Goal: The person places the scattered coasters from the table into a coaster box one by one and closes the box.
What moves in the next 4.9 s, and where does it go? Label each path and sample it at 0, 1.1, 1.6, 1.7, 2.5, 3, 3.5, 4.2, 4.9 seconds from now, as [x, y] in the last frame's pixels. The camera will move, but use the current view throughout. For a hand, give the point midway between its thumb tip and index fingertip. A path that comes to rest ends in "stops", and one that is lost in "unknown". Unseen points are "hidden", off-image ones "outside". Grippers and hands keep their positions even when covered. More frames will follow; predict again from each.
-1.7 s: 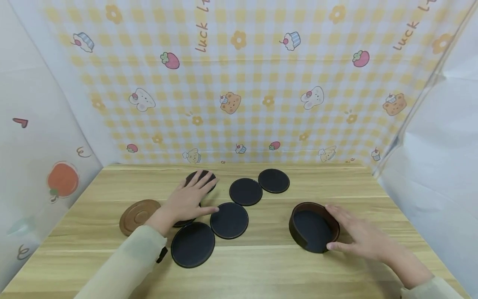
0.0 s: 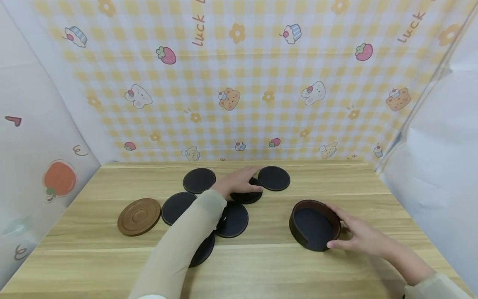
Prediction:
round black coaster: [274, 179] [276, 179] [277, 179] [277, 180] [279, 181] [278, 184] [284, 191] [306, 210] [317, 221]
left hand: [261, 178] [275, 179] [276, 179] [276, 179] [277, 181] [275, 187] [281, 194] [302, 213] [314, 224]

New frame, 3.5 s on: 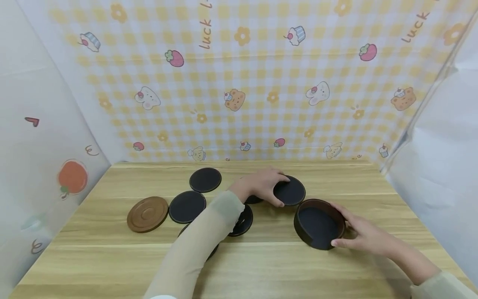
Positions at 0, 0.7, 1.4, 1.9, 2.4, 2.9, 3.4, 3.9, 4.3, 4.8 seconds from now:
round black coaster: [288, 190] [310, 208] [321, 219] [324, 220] [322, 224] [319, 228] stops
round black coaster: [253, 199] [253, 199] [253, 199] [253, 199] [253, 199] [253, 199] [253, 199] [255, 190] stops
left hand: [286, 193] [306, 212] [318, 223] [321, 224] [321, 223] [305, 216] [279, 201] [259, 192] [252, 190] [253, 192]

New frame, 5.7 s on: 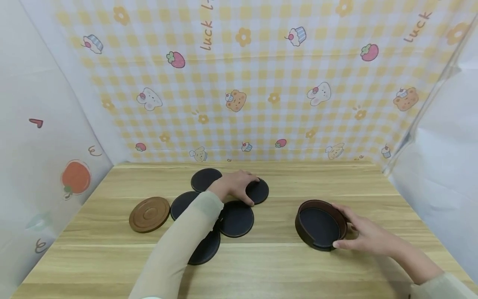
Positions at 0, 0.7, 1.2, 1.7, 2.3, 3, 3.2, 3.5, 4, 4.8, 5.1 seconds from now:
round black coaster: [255, 191] [261, 191] [271, 195] [282, 200] [295, 206] [314, 214] [318, 217] [322, 221] [326, 222] [320, 227] [320, 227]
left hand: [255, 193] [261, 193] [270, 198] [281, 204] [295, 210] [313, 220] [318, 224] [321, 227] [326, 228] [309, 219] [295, 213]

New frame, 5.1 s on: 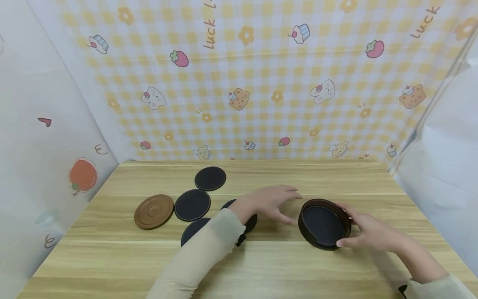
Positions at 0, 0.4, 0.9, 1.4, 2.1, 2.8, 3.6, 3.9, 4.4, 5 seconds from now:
round black coaster: [247, 223] [247, 223] [247, 223] [239, 216] [239, 216] [242, 217] [257, 218] [261, 218] [270, 217] [288, 219]
left hand: [297, 212] [271, 205] [243, 212] [239, 215] [237, 220] [241, 221] [255, 222] [259, 222] [267, 222] [286, 224]

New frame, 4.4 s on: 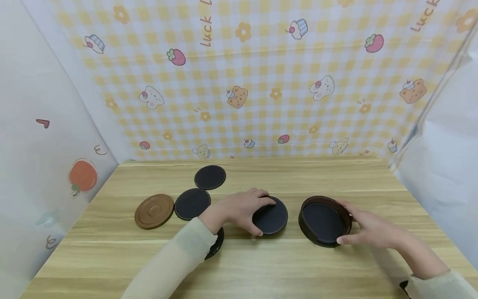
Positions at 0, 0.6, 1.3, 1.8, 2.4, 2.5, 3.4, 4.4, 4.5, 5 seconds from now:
round black coaster: [269, 215] [287, 217] [307, 217] [318, 216] [326, 213] [326, 214] [327, 215] [321, 220] stops
left hand: [267, 220] [286, 222] [305, 222] [317, 221] [324, 219] [325, 218] [325, 219] [262, 199] [249, 199] [212, 212]

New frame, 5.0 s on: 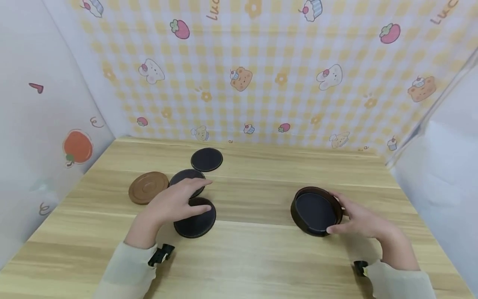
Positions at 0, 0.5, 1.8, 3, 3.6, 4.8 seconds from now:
round black coaster: [195, 219] [195, 219] [199, 216] [205, 214] [219, 214] [255, 208]
left hand: [207, 195] [201, 209] [200, 224] [204, 222] [218, 219] [254, 213]

